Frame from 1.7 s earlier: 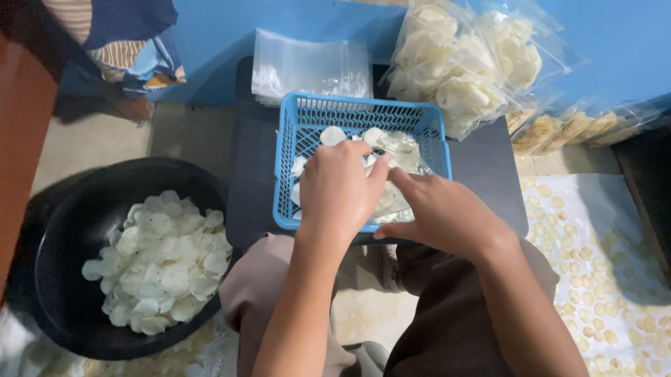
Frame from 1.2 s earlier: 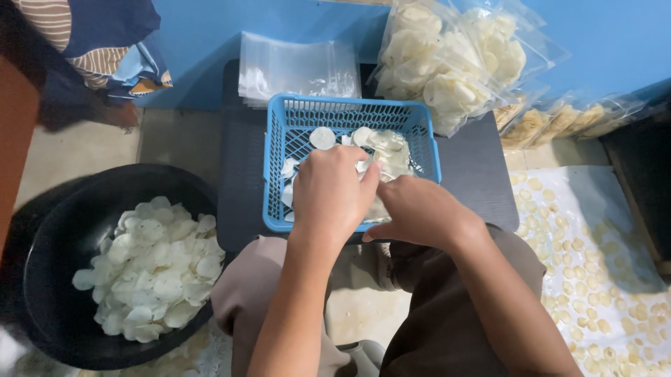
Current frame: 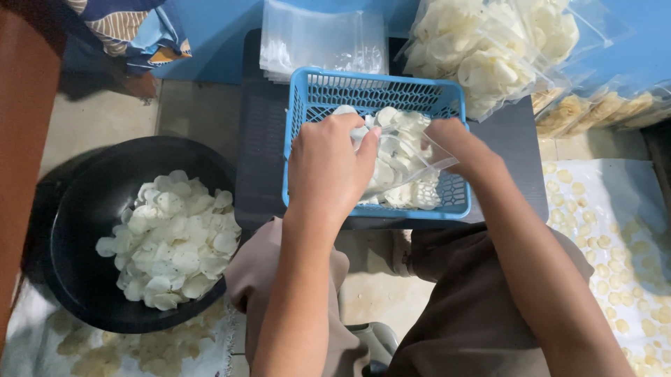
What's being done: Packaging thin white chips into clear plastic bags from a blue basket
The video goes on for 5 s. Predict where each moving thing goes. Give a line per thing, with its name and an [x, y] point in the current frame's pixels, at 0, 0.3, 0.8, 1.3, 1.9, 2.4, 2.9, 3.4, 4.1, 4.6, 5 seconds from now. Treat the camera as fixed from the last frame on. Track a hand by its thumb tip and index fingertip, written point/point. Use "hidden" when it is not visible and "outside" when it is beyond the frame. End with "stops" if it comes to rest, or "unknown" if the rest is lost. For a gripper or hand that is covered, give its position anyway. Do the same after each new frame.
clear plastic zip bag: [394, 162] [390, 160] [393, 177] [388, 174] [386, 181] [369, 155] [375, 160] [381, 158] [385, 173] stops
thin white chip: hidden hidden hidden hidden hidden hidden hidden [420, 121] [381, 149] hidden hidden
left hand: [371, 134]/[361, 126] [368, 134]/[357, 131] [383, 138]/[370, 128] [377, 137]/[364, 131] [380, 139]/[369, 131] [331, 127]/[337, 132] [344, 139]/[342, 133] [356, 134]/[347, 124] [364, 142]/[355, 129] [362, 143]/[351, 129] [356, 141]/[347, 133]
right hand: [435, 152]/[436, 153] [446, 135]/[448, 123] [407, 173]/[394, 166] [414, 165]/[395, 155] [394, 177]/[389, 188] [458, 76]/[439, 73] [405, 148]/[409, 151] [449, 124]/[445, 114] [402, 148]/[378, 162] [364, 176]/[365, 171] [381, 196]/[385, 174]

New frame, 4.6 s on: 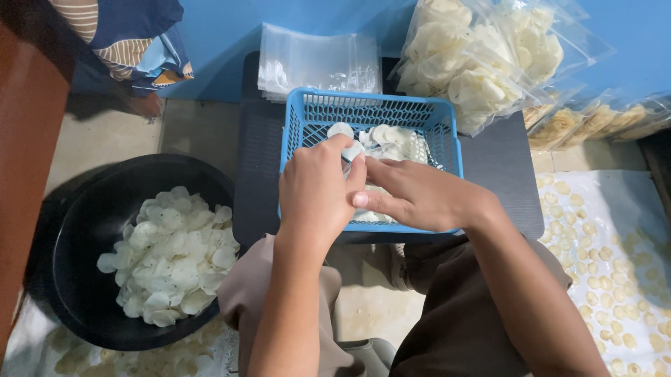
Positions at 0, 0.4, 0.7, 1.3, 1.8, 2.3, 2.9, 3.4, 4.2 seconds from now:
clear plastic zip bag: [373, 186] [377, 188] [369, 181] [370, 183] [374, 184] [379, 188] [379, 189] [380, 192] [386, 183]
large thin white chip: hidden hidden hidden hidden [404, 104] [382, 178] [378, 181] [392, 175] [414, 165]
left hand: [357, 160]/[347, 146] [352, 158]/[344, 150] [330, 157]/[334, 149] [334, 159]/[334, 150] [346, 161]/[342, 151] [360, 160]/[350, 146] [356, 159]/[347, 146] [364, 163]/[350, 147] [363, 161]/[348, 147]
right hand: [358, 193]/[362, 187] [376, 212]/[381, 189] [437, 110]/[432, 114] [402, 162]/[405, 159] [416, 108]/[420, 98] [395, 169]/[393, 176] [395, 180]/[389, 182] [362, 249]/[377, 172] [449, 195]/[413, 165]

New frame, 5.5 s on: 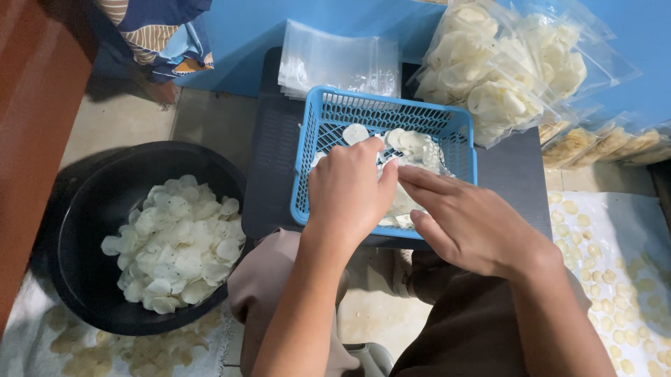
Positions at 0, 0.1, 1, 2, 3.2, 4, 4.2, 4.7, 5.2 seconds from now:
clear plastic zip bag: [402, 194] [401, 194] [395, 192] [391, 193] [396, 182] [409, 179] [412, 180] [407, 189] [398, 192]
thin white chip: hidden hidden hidden hidden hidden [441, 155] [454, 130] [409, 174] hidden
left hand: [387, 165]/[374, 151] [385, 164]/[374, 150] [381, 165]/[368, 149] [376, 162]/[381, 161] [367, 159]/[360, 149] [390, 160]/[368, 142] [397, 162]/[374, 148] [397, 159]/[375, 146] [386, 159]/[373, 150]
right hand: [422, 215]/[405, 189] [415, 212]/[399, 182] [400, 203]/[406, 182] [396, 217]/[394, 189] [428, 168]/[423, 157] [447, 152]/[450, 148] [464, 132]/[465, 125] [428, 171]/[418, 171] [401, 185]/[388, 181]

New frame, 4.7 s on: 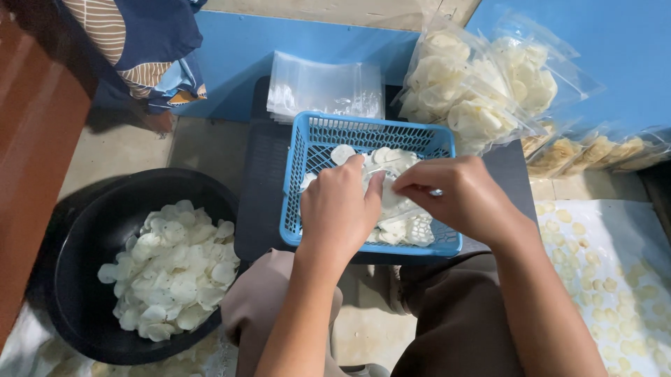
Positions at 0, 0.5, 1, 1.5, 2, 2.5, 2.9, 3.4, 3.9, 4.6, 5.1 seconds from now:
thin white chip: hidden hidden hidden hidden hidden hidden hidden hidden hidden [448, 142] [391, 193]
left hand: [379, 177]/[359, 165] [369, 177]/[358, 169] [374, 176]/[362, 170] [373, 175]/[363, 169] [376, 175]/[364, 169] [368, 176]/[358, 168] [368, 176]/[360, 169] [361, 174]/[358, 188] [353, 177]/[354, 188] [363, 180]/[367, 191] [362, 181]/[363, 179]
right hand: [409, 187]/[399, 188] [386, 201]/[374, 197] [397, 215]/[392, 211] [411, 208]/[401, 209] [407, 199]/[391, 195] [414, 234]/[396, 212] [414, 228]/[393, 200] [407, 206]/[394, 195] [397, 192]/[395, 172] [453, 136]/[456, 128] [413, 195]/[402, 190]

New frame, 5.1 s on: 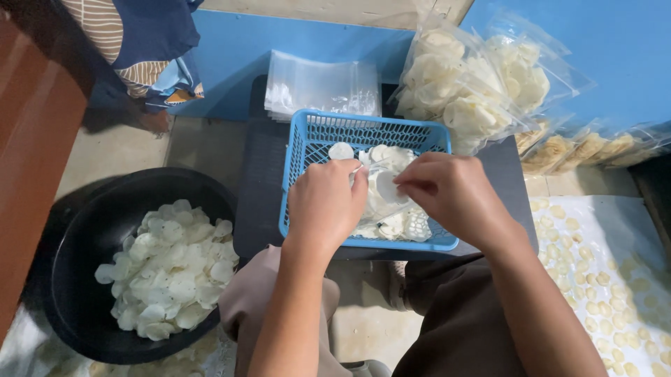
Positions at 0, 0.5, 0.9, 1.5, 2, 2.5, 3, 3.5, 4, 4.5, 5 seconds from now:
clear plastic zip bag: [382, 199] [378, 204] [380, 204] [382, 203] [377, 203] [382, 206] [378, 204] [376, 202] [378, 202] [376, 203] [382, 173]
left hand: [360, 174]/[361, 173] [361, 172]/[360, 170] [366, 176]/[363, 174] [364, 174]/[362, 174] [361, 175]/[362, 174] [368, 173]/[369, 181] [362, 173]/[366, 173] [359, 175]/[364, 181] [360, 172]/[367, 175] [360, 171]/[364, 181] [313, 145]/[321, 146]
right hand: [411, 187]/[400, 183] [385, 197]/[372, 189] [387, 199]/[373, 189] [391, 183]/[392, 197] [388, 201]/[368, 194] [376, 220]/[374, 206] [394, 215]/[372, 190] [382, 222]/[372, 204] [389, 221]/[373, 199] [379, 230]/[375, 208] [386, 222]/[385, 125]

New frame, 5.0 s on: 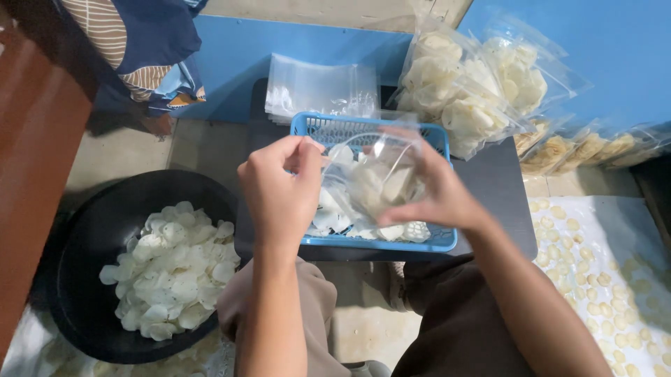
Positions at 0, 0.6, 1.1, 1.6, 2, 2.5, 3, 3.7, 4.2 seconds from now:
clear plastic zip bag: [377, 176] [412, 154] [415, 145] [415, 147] [421, 138] [409, 146] [428, 154] [440, 144] [422, 150]
left hand: [309, 149]/[318, 149] [425, 218]/[406, 144] [426, 187]/[407, 139] [437, 201]/[421, 143] [453, 210]/[396, 92] [360, 142]/[403, 122] [390, 135]/[413, 97] [387, 140]/[412, 121] [365, 138]/[406, 122]
right hand: [382, 225]/[381, 129] [424, 194]/[423, 135] [446, 158]/[435, 141] [478, 140]/[449, 155] [495, 132]/[433, 86] [485, 136]/[454, 155] [478, 134]/[439, 94] [502, 142]/[459, 92] [493, 141]/[461, 174]

